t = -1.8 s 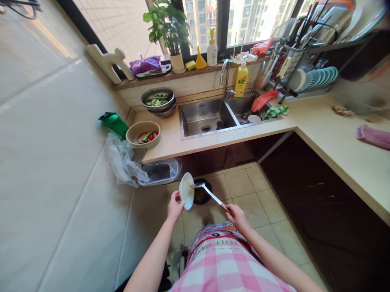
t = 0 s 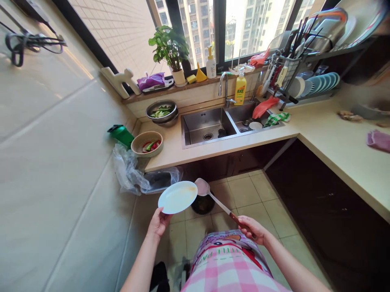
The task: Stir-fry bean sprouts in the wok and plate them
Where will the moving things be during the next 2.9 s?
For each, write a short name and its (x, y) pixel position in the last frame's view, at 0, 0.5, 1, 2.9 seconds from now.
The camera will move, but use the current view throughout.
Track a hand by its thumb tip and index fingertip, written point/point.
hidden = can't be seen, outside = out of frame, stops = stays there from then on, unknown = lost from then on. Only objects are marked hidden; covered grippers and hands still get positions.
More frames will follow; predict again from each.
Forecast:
white bowl: (178, 197) (182, 193) (211, 179) hidden
spatula with wooden handle: (223, 207) (238, 205) (284, 218) hidden
left hand: (164, 208)/(164, 206) (178, 206)/(174, 201) (198, 190)/(198, 179) unknown
right hand: (238, 219)/(237, 220) (263, 221)/(262, 222) (317, 265)/(302, 255) unknown

